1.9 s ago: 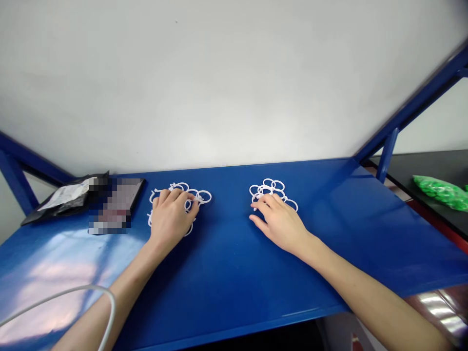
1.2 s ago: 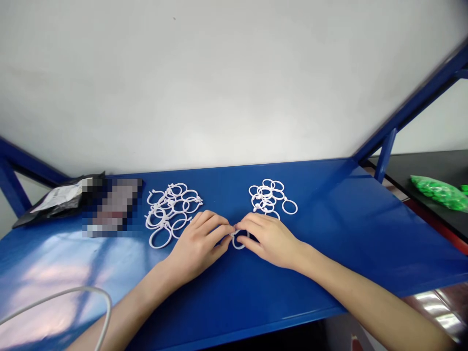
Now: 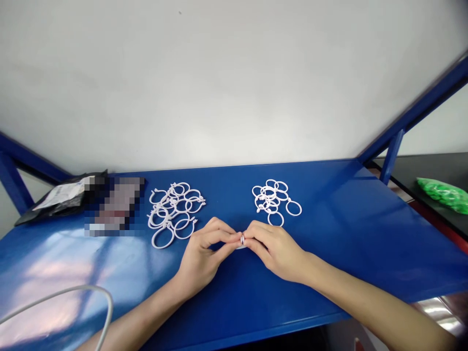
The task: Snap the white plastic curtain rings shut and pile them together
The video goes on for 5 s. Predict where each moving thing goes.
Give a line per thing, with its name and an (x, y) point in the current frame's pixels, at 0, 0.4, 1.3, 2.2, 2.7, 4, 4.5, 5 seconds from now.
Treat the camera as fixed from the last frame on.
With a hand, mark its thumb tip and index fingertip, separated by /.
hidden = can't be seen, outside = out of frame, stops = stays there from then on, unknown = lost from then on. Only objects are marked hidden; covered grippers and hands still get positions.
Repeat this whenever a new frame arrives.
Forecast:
white plastic curtain ring: (241, 242) (240, 226) (246, 201) stops
white plastic curtain ring: (194, 205) (194, 205) (226, 216) (240, 236) (242, 246) hidden hidden hidden
white plastic curtain ring: hidden hidden hidden hidden hidden (225, 225) (238, 221) (240, 225)
white plastic curtain ring: hidden hidden hidden (193, 207) (193, 207) (221, 210) (225, 222) (185, 201)
left hand: (242, 241)/(244, 243) (229, 226)/(235, 221) (222, 219)/(223, 217) (236, 235)/(239, 236) (239, 247)/(240, 253) (212, 203)/(213, 212) (221, 211)/(218, 218) (196, 198)/(195, 195)
right hand: (245, 239)/(244, 248) (245, 227)/(244, 229) (248, 225)/(243, 212) (243, 234)/(239, 237) (245, 244)/(242, 251) (237, 243)/(232, 233) (246, 232)/(245, 230) (247, 226)/(245, 226)

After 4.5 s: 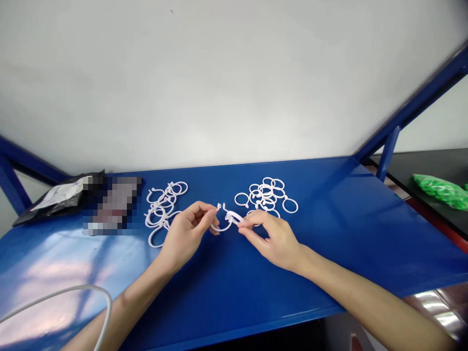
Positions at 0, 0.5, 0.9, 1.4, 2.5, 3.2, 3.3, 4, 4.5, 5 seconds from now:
white plastic curtain ring: (235, 218) (237, 223) (236, 227) (230, 218) (238, 232) (249, 215) (253, 217) stops
white plastic curtain ring: (222, 219) (182, 199) stops
white plastic curtain ring: hidden hidden (180, 227) (180, 227) (180, 227) (208, 228) (211, 228) (238, 228) (237, 232) (239, 241)
left hand: (217, 208)/(215, 216) (193, 196)/(192, 194) (228, 220)/(229, 223) (230, 221)/(229, 217) (235, 232)/(235, 233) (203, 219)/(213, 211) (192, 218)/(201, 210) (228, 231)/(237, 223) (233, 232)/(235, 231) (231, 242)/(237, 251)
right hand: (242, 229)/(241, 227) (243, 223)/(241, 224) (244, 232)/(237, 236) (237, 237)/(229, 225) (240, 232)/(235, 234) (246, 216)/(246, 218) (252, 207)/(252, 209) (236, 231)/(234, 231) (237, 232)/(234, 234) (246, 237)/(242, 248)

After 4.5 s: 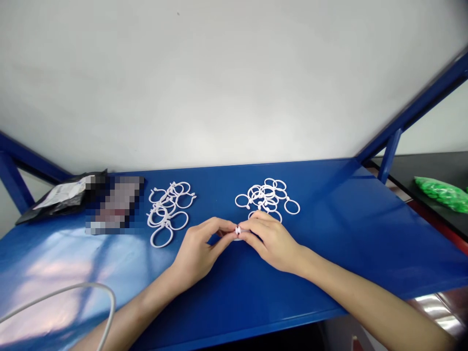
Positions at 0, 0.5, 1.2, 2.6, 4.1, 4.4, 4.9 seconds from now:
white plastic curtain ring: (185, 200) (185, 200) (185, 200) (239, 240) hidden hidden hidden
white plastic curtain ring: (238, 233) (241, 242) (265, 201) hidden hidden hidden hidden
white plastic curtain ring: (178, 220) (178, 220) (178, 220) (178, 220) (236, 230) (236, 235) (240, 245)
left hand: (235, 233)/(237, 232) (233, 242)/(239, 252) (193, 200)/(195, 195) (238, 243)/(242, 247) (235, 242)/(239, 247) (231, 229)/(235, 227) (239, 243)/(239, 249)
right hand: (239, 233)/(235, 235) (247, 238)/(244, 249) (260, 206)/(258, 200) (243, 240)/(243, 251) (243, 225)/(243, 235) (241, 231)/(240, 235) (245, 237)/(241, 244)

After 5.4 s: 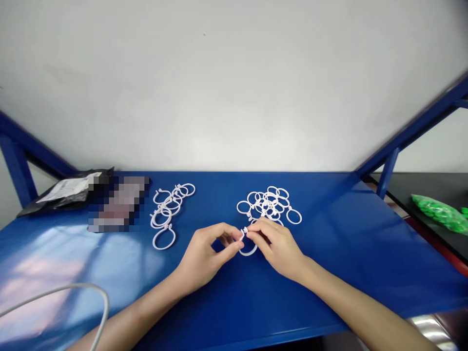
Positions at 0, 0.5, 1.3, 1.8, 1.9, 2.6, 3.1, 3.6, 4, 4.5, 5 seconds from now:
white plastic curtain ring: (248, 243) (243, 242) (272, 207) hidden hidden hidden hidden hidden hidden hidden hidden
white plastic curtain ring: (187, 190) (187, 190) (187, 190) (205, 206) (207, 207) (250, 243) (245, 241) (248, 243) (269, 208) hidden hidden
white plastic curtain ring: (162, 197) (162, 197) (162, 197) (162, 197) (162, 197) (162, 197) (162, 197) (162, 197) (168, 196) (198, 191) (244, 231)
left hand: (240, 240)/(240, 240) (240, 243)/(242, 243) (189, 199)/(185, 191) (201, 214)/(199, 212) (203, 214)/(201, 213) (236, 238)/(239, 231) (237, 240)/(241, 240) (243, 246)/(246, 250) (184, 196)/(177, 193) (199, 201)/(200, 203) (242, 250)/(249, 255)
right hand: (249, 231)/(245, 237) (246, 242)/(242, 245) (265, 210)/(263, 205) (255, 223)/(251, 219) (253, 225)/(250, 219) (247, 234)/(245, 238) (245, 239)/(242, 244) (246, 245)/(246, 253) (267, 208)/(264, 208) (257, 219)/(253, 214) (247, 231)/(247, 232)

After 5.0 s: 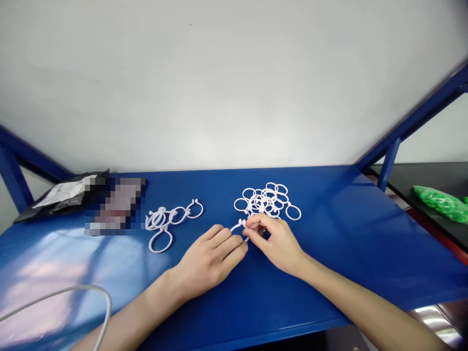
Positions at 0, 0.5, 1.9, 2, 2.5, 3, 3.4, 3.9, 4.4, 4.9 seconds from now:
white plastic curtain ring: (238, 231) (241, 235) (259, 203) hidden hidden hidden hidden hidden hidden hidden
white plastic curtain ring: hidden hidden hidden hidden hidden (232, 222) (242, 236) (240, 240) (244, 251) (269, 206)
white plastic curtain ring: hidden hidden hidden hidden hidden (174, 217) (174, 217) (174, 217) (174, 217) (186, 212)
left hand: (240, 249)/(247, 253) (236, 232)/(237, 234) (200, 212)/(200, 206) (199, 212)/(201, 208) (203, 211)/(206, 205) (225, 233)/(228, 229) (234, 238)/(234, 238) (237, 239)/(239, 239) (238, 255)/(248, 260) (199, 209)/(194, 200)
right hand: (245, 229)/(245, 230) (244, 232)/(244, 236) (257, 216)/(254, 205) (255, 219)/(252, 206) (255, 222)/(253, 218) (248, 228)/(240, 210) (246, 229)/(242, 233) (243, 238)/(240, 244) (244, 252)/(247, 263) (263, 208)/(262, 209)

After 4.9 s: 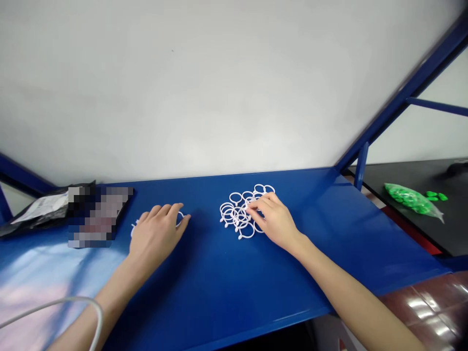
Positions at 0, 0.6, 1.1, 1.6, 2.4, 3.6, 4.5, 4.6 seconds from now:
white plastic curtain ring: (173, 217) (185, 212) (224, 243) (225, 241) (226, 248) hidden hidden hidden
white plastic curtain ring: (176, 218) (176, 218) (176, 218) (176, 218) (176, 218) (206, 222) (220, 235) (220, 234)
left hand: (187, 214)/(182, 207) (185, 215)/(190, 206) (218, 245)/(223, 245) (221, 244)/(225, 243) (223, 250)/(226, 257) (206, 229)/(208, 221) (217, 239)/(220, 241) (217, 240)/(220, 240)
right hand: (247, 209)/(247, 211) (243, 217)/(241, 214) (225, 245)/(223, 242) (226, 243)/(225, 245) (225, 253)/(227, 258) (230, 229)/(224, 220) (226, 243)/(223, 240) (226, 243)/(223, 240)

